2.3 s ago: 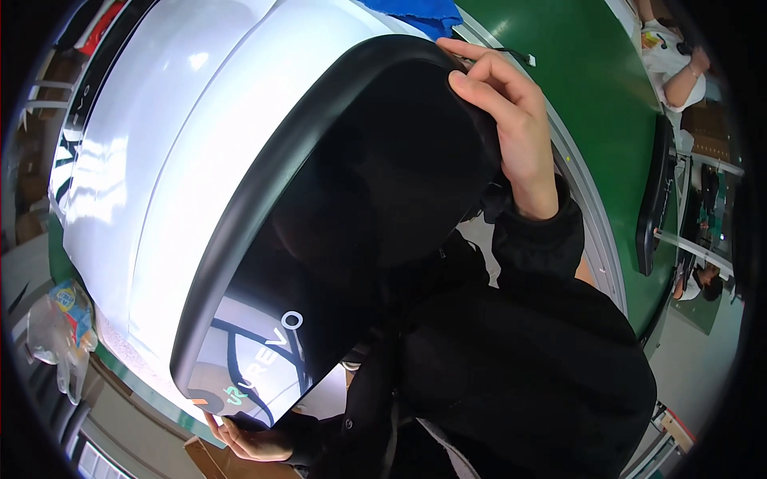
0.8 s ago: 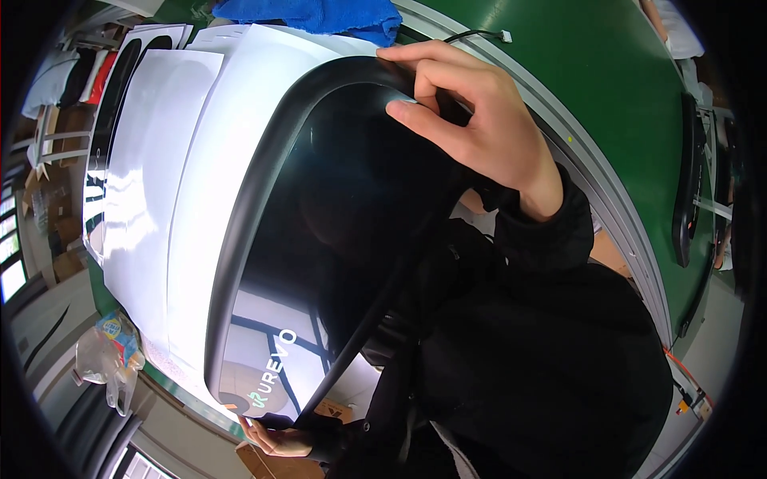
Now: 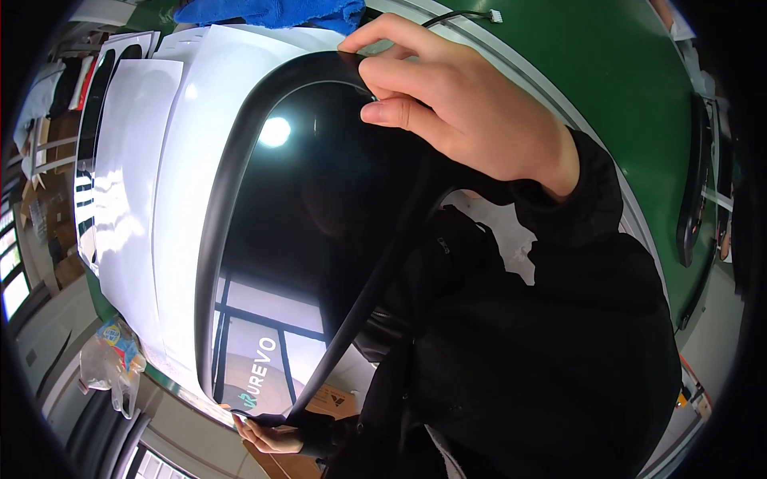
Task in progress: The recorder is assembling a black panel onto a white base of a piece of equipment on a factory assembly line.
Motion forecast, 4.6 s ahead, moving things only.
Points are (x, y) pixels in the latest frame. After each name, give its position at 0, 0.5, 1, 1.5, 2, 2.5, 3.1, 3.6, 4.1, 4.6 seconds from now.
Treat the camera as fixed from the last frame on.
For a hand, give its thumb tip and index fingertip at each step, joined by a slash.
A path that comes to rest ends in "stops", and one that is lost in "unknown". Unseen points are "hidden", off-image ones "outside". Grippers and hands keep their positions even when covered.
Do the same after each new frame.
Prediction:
black plastic console housing: (312, 228) (320, 230) (310, 280) (301, 304) (324, 240) (291, 287) (253, 389) (257, 386) (264, 397) (275, 356)
black UREVO overlay panel: (309, 234) (316, 238) (307, 286) (300, 310) (313, 265) (282, 313) (244, 423) (255, 402) (260, 404) (265, 360)
left hand: (247, 429)/(238, 414) (244, 425)/(235, 410) (244, 417)/(244, 406) (248, 412)/(259, 405) (250, 412)/(262, 408) (250, 411)/(260, 407) (253, 407)/(261, 407) (257, 421)/(267, 404) (257, 430)/(260, 407) (256, 405)/(253, 405)
right hand: (370, 113)/(400, 105) (409, 115)/(438, 77) (357, 258)/(308, 110) (318, 347)/(240, 246) (289, 407)/(223, 367) (298, 425)/(232, 402) (277, 404)/(205, 373) (286, 422)/(224, 396) (290, 421)/(264, 427) (388, 333)/(348, 288)

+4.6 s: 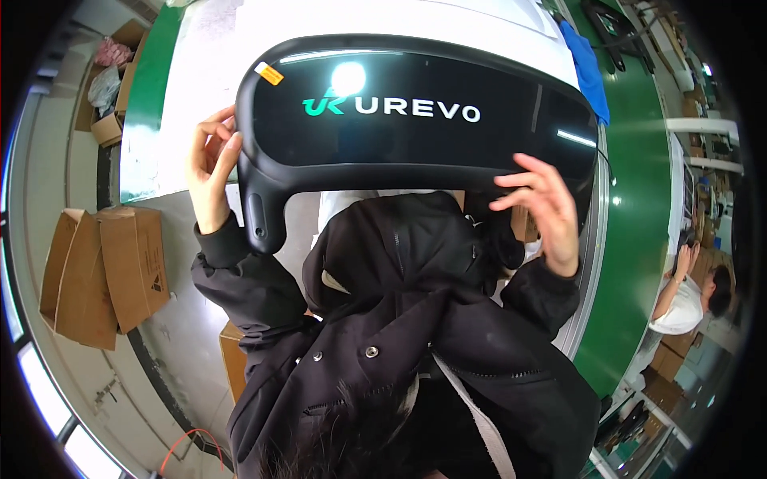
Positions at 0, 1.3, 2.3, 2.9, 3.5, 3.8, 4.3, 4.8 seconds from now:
black plastic console housing: (419, 122) (689, 226) (647, 301) (676, 329) stops
black UREVO overlay panel: (419, 110) (695, 223) (656, 298) (690, 324) stops
black plastic console housing with display: (614, 30) (614, 30) (614, 30) (614, 30) (654, 93) (709, 163) (720, 174) (472, 27)
empty white backing sheet: hidden outside (446, 18) (442, 49) outside stops
left hand: (235, 138)/(228, 137) (351, 33)/(360, 2) (301, 69)/(320, 47) (368, 151)/(336, 100) (373, 146)/(349, 100) (371, 148)/(350, 99) (377, 112)/(351, 53) (183, 155)/(204, 122)
right hand: (532, 195)/(520, 160) (626, 403)/(635, 393) (619, 339)/(610, 323) (640, 137)/(643, 147) (643, 112)/(659, 121) (713, 221)/(718, 237) (659, 390)/(672, 380) (650, 145)/(633, 121)

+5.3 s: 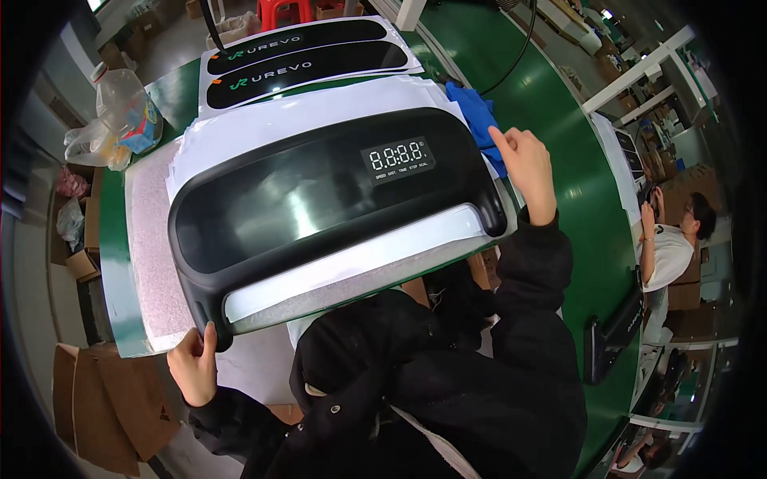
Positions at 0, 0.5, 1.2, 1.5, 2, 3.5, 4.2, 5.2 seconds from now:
black plastic console housing with display: (330, 198) (326, 202) (343, 186) (342, 193) (328, 207) (332, 212) stops
black UREVO overlay panel: (307, 71) (307, 71) (307, 71) (307, 71) (307, 71) (307, 71) (258, 29) (512, 46)
blue cleaning cloth: (477, 122) (556, 105) (233, 208) (226, 240) (443, 169) (476, 120) hidden (476, 119)
white backing sheet with UREVO overlays: (304, 59) (304, 59) (304, 59) (304, 59) (304, 59) (308, 61) (287, 56) (311, 95)
left hand: (203, 327)/(201, 345) (215, 301)/(175, 260) (220, 308)/(177, 260) (209, 307)/(173, 269) (214, 309)/(173, 261) (214, 111)/(200, 113) (224, 60)/(231, 50) (192, 151)/(183, 152)
right hand: (493, 132)/(508, 147) (578, 96)/(586, 87) (210, 242)/(207, 199) (212, 260)/(203, 230) (444, 148)/(466, 134) (473, 120)/(475, 101) (263, 67)/(277, 57) (599, 65)/(596, 61)

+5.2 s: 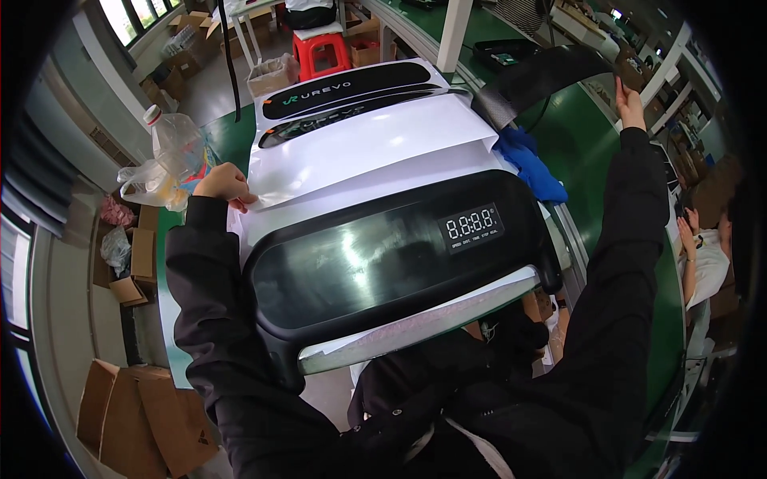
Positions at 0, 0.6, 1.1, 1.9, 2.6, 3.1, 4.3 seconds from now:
black UREVO overlay panel: (545, 74) (684, 74) (535, 121) (402, 279) (414, 251) (417, 295) (402, 325)
white backing sheet with UREVO overlays: (366, 141) (370, 156) (370, 156) (370, 156) (370, 156) (370, 156) hidden
left hand: (252, 198)/(243, 198) (266, 217)/(245, 219) (542, 325)/(511, 322) (202, 386)/(210, 375) (244, 302)/(249, 316) (262, 353)/(274, 370) (282, 365)/(294, 379)

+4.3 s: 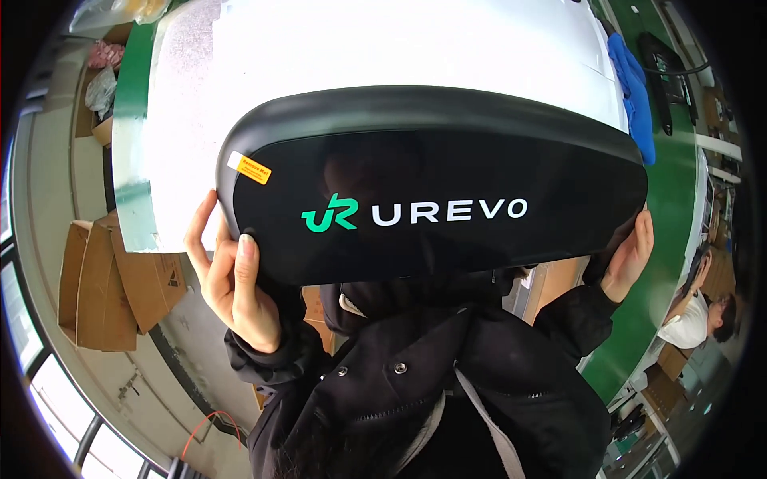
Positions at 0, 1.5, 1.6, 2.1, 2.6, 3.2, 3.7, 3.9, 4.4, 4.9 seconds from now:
black UREVO overlay panel: (434, 206) (430, 204) (431, 205) (435, 205) (436, 203) (443, 200) (435, 196) (433, 203) (483, 210) (517, 201)
left hand: (245, 238)/(261, 259) (252, 245)/(266, 261) (254, 243)/(267, 260) (255, 243)/(269, 259) (254, 240)/(267, 254) (255, 237)/(268, 252) (257, 233)/(266, 250) (250, 238)/(263, 246) (231, 232)/(249, 238) (200, 232)/(211, 224)
right hand: (641, 219)/(639, 203) (647, 226)/(647, 212) (647, 226)/(648, 213) (649, 226)/(651, 213) (650, 226)/(651, 213) (651, 224)/(651, 210) (649, 224)/(649, 208) (643, 219)/(641, 202) (630, 215)/(624, 222) (621, 209)/(616, 216)

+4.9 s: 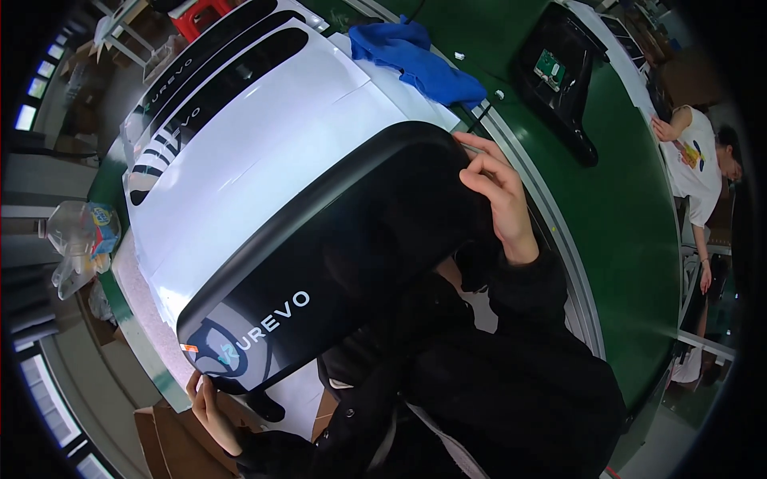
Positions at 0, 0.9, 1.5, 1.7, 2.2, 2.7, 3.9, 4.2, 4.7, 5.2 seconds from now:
black UREVO overlay panel: (352, 261) (365, 248) (392, 217) (386, 214) (354, 220) (346, 205) (339, 168) (330, 172) (327, 168) (318, 187)
small black corded tool: hidden (394, 16) (371, 24) (369, 21) (507, 26) (616, 113) outside (314, 15) (316, 4) (316, 4)
left hand: (203, 382)/(210, 375) (155, 303)/(155, 316) (351, 35)/(360, 20) (342, 36)/(352, 14) (405, 28)/(427, 2) (589, 107)/(606, 95) (302, 17)/(322, 3) (298, 18)/(312, 12) (176, 182)/(166, 142) (195, 326)/(191, 327)
right hand: (465, 176)/(469, 184) (449, 177)/(457, 184) (432, 175)/(444, 181) (420, 171)/(431, 178) (400, 157)/(412, 163) (373, 137)/(381, 144) (384, 121)/(394, 129) (375, 124)/(387, 131) stops

